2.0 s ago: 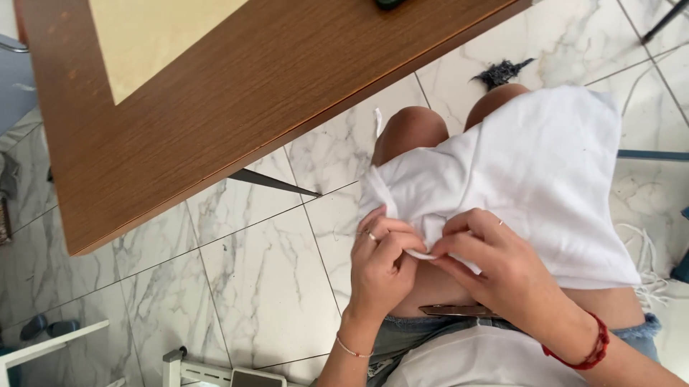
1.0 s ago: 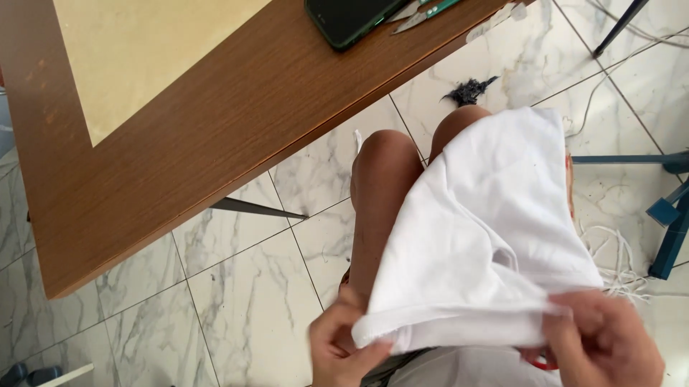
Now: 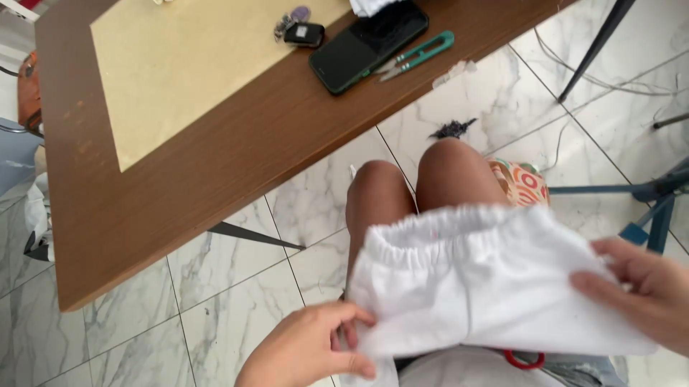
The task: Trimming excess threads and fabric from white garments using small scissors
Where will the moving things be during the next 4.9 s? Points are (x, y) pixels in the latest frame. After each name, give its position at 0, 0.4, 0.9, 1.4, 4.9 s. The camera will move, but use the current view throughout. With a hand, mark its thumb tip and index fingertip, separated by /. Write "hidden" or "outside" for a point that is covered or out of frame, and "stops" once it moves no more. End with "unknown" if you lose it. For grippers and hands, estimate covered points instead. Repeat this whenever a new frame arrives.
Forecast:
white elastic-waist shorts: (490, 285) (477, 313) (489, 204) (527, 240) outside
left hand: (369, 364)/(367, 325) (410, 290)/(399, 268) (350, 282)/(374, 288) (395, 189)/(389, 196) unknown
right hand: (575, 273)/(579, 259) (528, 283)/(534, 264) unknown

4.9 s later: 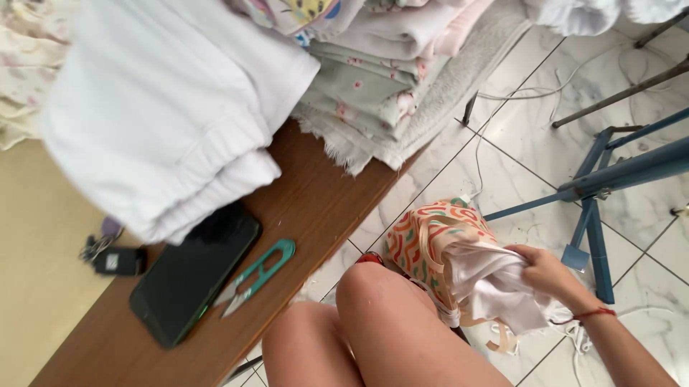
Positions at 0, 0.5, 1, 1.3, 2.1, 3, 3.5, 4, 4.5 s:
bunch of small white pants: (497, 285) outside outside outside outside outside outside outside outside
right hand: (531, 276)/(497, 255) outside/(562, 341) outside outside outside outside outside outside outside

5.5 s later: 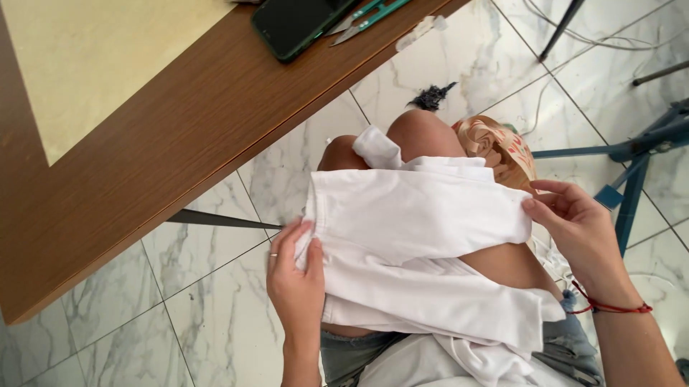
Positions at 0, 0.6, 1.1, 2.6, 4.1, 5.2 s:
bunch of small white pants: (415, 236) (415, 242) (403, 241) (393, 224) (395, 230) (404, 233)
green thread snips: (369, 18) (369, 18) (369, 18) (515, 238) (527, 235) (498, 286)
left hand: (315, 241)/(310, 222) (544, 279)/(517, 264) (488, 251)/(483, 248) (457, 249)/(456, 236) (455, 247)/(469, 239) (468, 250)/(470, 255)
right hand: (531, 201)/(532, 187) (547, 234)/(552, 221) (523, 254)/(515, 243) (495, 245)/(496, 223) (516, 231)/(505, 240) (495, 291)/(500, 286)

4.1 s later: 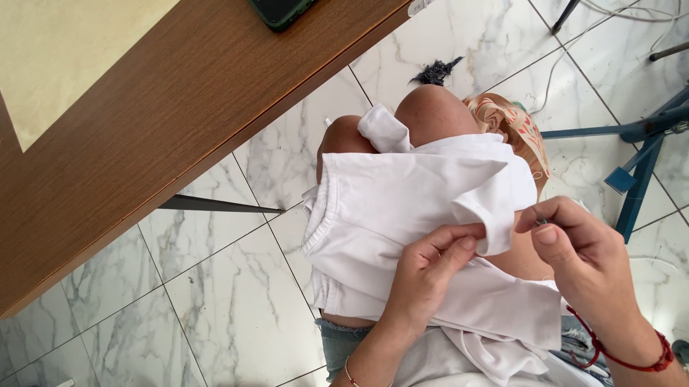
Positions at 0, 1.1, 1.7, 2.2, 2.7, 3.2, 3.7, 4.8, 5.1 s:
bunch of small white pants: (404, 220) (414, 223) (415, 223) (417, 225) (422, 228) (421, 228) (412, 225) (432, 222) (432, 224)
green thread snips: (541, 223) (517, 275) (522, 272) (552, 264) (577, 243) (575, 252) (578, 256) (586, 254) (579, 254)
left hand: (471, 241)/(486, 231) (485, 243)/(486, 248) (494, 248)/(494, 252) (485, 243)/(497, 248) (529, 261)/(525, 260) (535, 265)/(509, 240) (497, 247)/(506, 254) (557, 287)/(540, 198) (558, 294)/(543, 201)
right hand: (540, 223)/(524, 232) (509, 285)/(515, 279) (515, 283)/(516, 273) (531, 278)/(538, 262) (527, 263)/(558, 254) (543, 252)/(548, 242) (547, 261)/(527, 255) (571, 265)/(587, 253) (570, 262)/(580, 258)

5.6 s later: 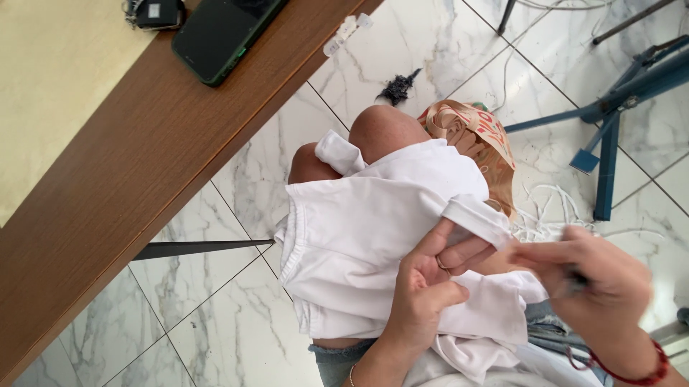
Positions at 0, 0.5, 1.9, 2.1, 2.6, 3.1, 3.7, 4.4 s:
bunch of small white pants: (377, 239) (367, 237) (363, 256) (361, 258) (354, 260) (364, 260) stops
red-handled scissors: hidden hidden hidden (469, 323) (502, 330) (552, 284) (514, 275) (507, 266)
green thread snips: (574, 277) (568, 209) hidden hidden hidden hidden hidden hidden
left hand: (466, 294)/(466, 204) (414, 233)/(420, 232) (411, 253)/(397, 214) (399, 250)/(387, 214) (406, 248)/(396, 207) (445, 256)/(419, 209) (451, 258)/(413, 202) (461, 268)/(428, 218)
right hand: (535, 247)/(525, 248) (568, 215)/(549, 199) (529, 346)/(495, 331) (475, 326)/(444, 305) (545, 343)/(483, 295) (543, 316)/(556, 291) (497, 314)/(528, 280) (490, 315)/(519, 276)

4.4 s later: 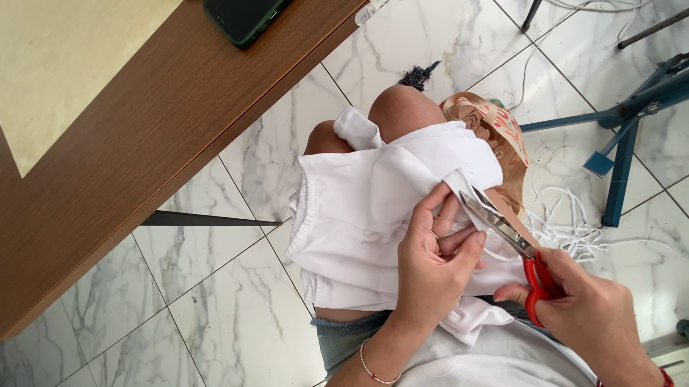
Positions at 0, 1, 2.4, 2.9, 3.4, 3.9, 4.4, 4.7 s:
red-handled scissors: (522, 247) (509, 241) (592, 224) (574, 230) (566, 224) (529, 258) (524, 249) (526, 253)
left hand: (482, 237)/(451, 187) (476, 228)/(448, 186) (491, 296)/(477, 305) (476, 277)/(467, 284) (419, 240)/(436, 197) (389, 237)/(428, 185) (402, 247)/(448, 188) (401, 243)/(448, 193)
right hand: (500, 294)/(534, 258) (493, 283)/(519, 253) (509, 240)/(553, 258) (499, 240)/(537, 260) (512, 256)/(538, 248) (513, 303)/(545, 271) (515, 284)/(542, 263) (517, 290)/(540, 263)

